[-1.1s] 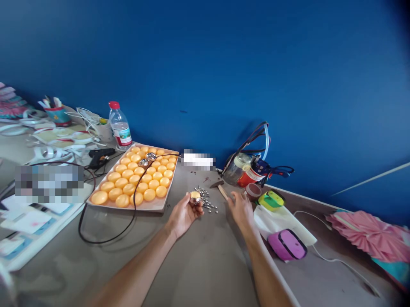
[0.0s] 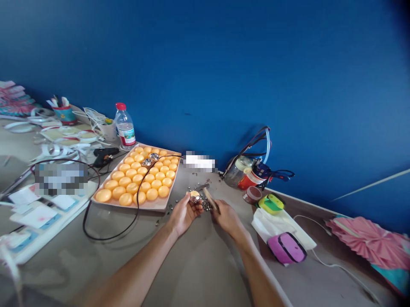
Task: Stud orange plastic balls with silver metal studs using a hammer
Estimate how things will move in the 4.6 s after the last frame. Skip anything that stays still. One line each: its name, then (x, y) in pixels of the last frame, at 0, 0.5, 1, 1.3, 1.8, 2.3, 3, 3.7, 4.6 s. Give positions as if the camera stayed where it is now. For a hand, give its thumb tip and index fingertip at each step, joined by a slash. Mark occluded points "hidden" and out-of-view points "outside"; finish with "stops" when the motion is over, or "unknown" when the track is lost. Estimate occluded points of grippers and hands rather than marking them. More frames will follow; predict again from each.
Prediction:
orange ball partly covered in silver studs: (195, 197) (193, 196) (201, 201) (214, 236) (218, 300) hidden hidden (224, 298) (224, 294)
hammer with wooden handle: (218, 212) (220, 209) (232, 200) (235, 209) (236, 215) stops
pile of small silver studs: (206, 202) (206, 202) (206, 202) (206, 202) (206, 202) (206, 202) (196, 203) (198, 198) hidden
left hand: (190, 192)/(195, 199) (187, 190)/(194, 198) (196, 195)/(205, 201) (213, 229)/(223, 234) (206, 305)/outside outside outside (215, 300)/outside (218, 292)/(237, 303)
right hand: (214, 208)/(211, 205) (215, 209)/(213, 210) (225, 198)/(224, 200) (229, 204)/(230, 203) (193, 220)/(186, 216) (153, 260)/(147, 231) (173, 229)/(174, 207) (185, 209)/(191, 193) (191, 195)/(200, 184)

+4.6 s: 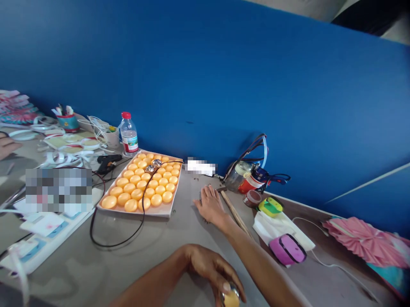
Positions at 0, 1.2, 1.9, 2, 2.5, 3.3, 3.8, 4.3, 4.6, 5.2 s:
orange ball partly covered in silver studs: (231, 297) (233, 285) (221, 222) (213, 211) (207, 207) (198, 204) (196, 204) (198, 208) (198, 211) (201, 215)
hammer with wooden handle: (238, 218) (238, 218) (238, 218) (238, 218) (237, 219) (229, 212) (227, 213) (224, 214) stops
left hand: (226, 294)/(244, 305) (228, 279)/(245, 285) (216, 219)/(222, 215) (208, 211)/(212, 204) (203, 206)/(205, 199) (193, 199)/(200, 204) (191, 198)/(200, 205) (193, 199)/(203, 206) (195, 200)/(204, 207) (199, 201)/(207, 210)
right hand: (194, 200)/(202, 189) (199, 203)/(208, 190) (223, 199)/(222, 193) (220, 200)/(218, 193) (228, 206)/(230, 204) (225, 205)/(220, 209) (224, 207)/(220, 214) (223, 206)/(222, 217) stops

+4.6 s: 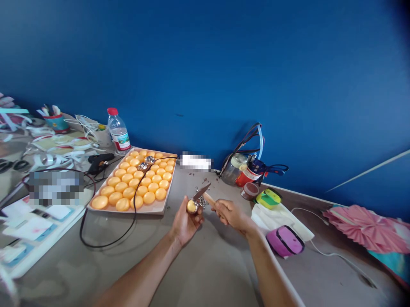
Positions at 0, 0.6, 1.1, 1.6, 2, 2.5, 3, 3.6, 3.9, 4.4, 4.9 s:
orange ball partly covered in silver studs: (192, 206) (195, 210) (199, 208) (208, 221) (207, 221) (204, 216) (199, 207) (198, 199) (201, 202) stops
hammer with wooden handle: (218, 209) (219, 212) (236, 205) (239, 212) stops
left hand: (188, 195)/(198, 203) (193, 196)/(201, 205) (195, 199)/(203, 199) (206, 207)/(213, 215) (206, 207)/(213, 215) (202, 204)/(209, 211) (195, 198)/(202, 199) (197, 200)/(199, 192) (198, 201)/(200, 193) (199, 201)/(202, 196) (198, 200)/(202, 197)
right hand: (217, 201)/(216, 212) (218, 204)/(218, 214) (232, 195)/(231, 196) (231, 197)/(231, 197) (221, 195)/(218, 186) (211, 189)/(209, 190) (218, 191)/(219, 193) (209, 202)/(211, 203) (208, 203)/(208, 204) stops

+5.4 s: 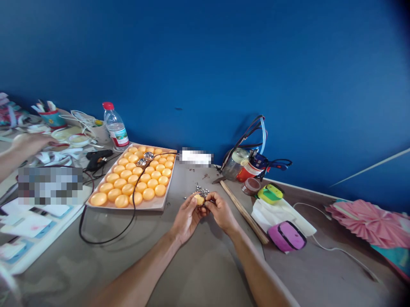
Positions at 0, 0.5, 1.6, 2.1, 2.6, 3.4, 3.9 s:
right hand: (206, 202)/(207, 202) (204, 203)/(207, 204) (216, 200)/(214, 202) (213, 195)/(214, 199) (208, 201)/(208, 202) stops

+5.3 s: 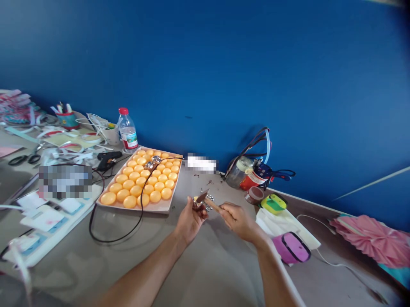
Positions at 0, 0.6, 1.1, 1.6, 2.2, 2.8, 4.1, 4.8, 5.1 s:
orange ball partly covered in silver studs: (197, 203) (205, 205) stops
hammer with wooden handle: (220, 211) (236, 205) (241, 217) stops
left hand: (192, 195)/(201, 201) (200, 199)/(209, 203) (202, 200)/(207, 197) (204, 202)/(209, 200) (202, 202)/(207, 200) (203, 202)/(206, 199) (202, 201)/(206, 197) (205, 203)/(207, 198) (206, 204)/(207, 199)
right hand: (222, 210)/(226, 221) (232, 199)/(229, 199) (229, 202)/(229, 196) unknown

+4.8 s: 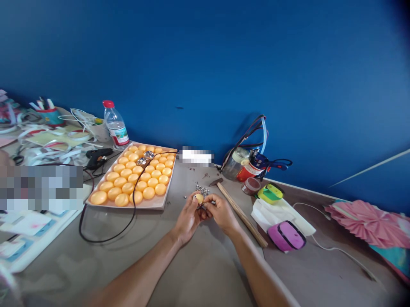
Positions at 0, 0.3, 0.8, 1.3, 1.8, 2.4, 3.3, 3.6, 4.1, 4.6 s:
left hand: (199, 198)/(201, 193) (200, 199)/(202, 193) (188, 191)/(197, 197) (187, 191)/(196, 198) (193, 194)/(198, 191) (194, 194)/(201, 201) (193, 194)/(202, 201) (194, 195)/(203, 202) (193, 195)/(202, 203) (197, 198)/(201, 202)
right hand: (204, 204)/(205, 204) (204, 204)/(206, 205) (217, 198)/(214, 195) (213, 199)/(209, 201) (215, 194)/(215, 197) (208, 199)/(209, 201) (203, 202)/(205, 205) (203, 203)/(205, 206) (202, 203)/(204, 205) (202, 203)/(206, 203)

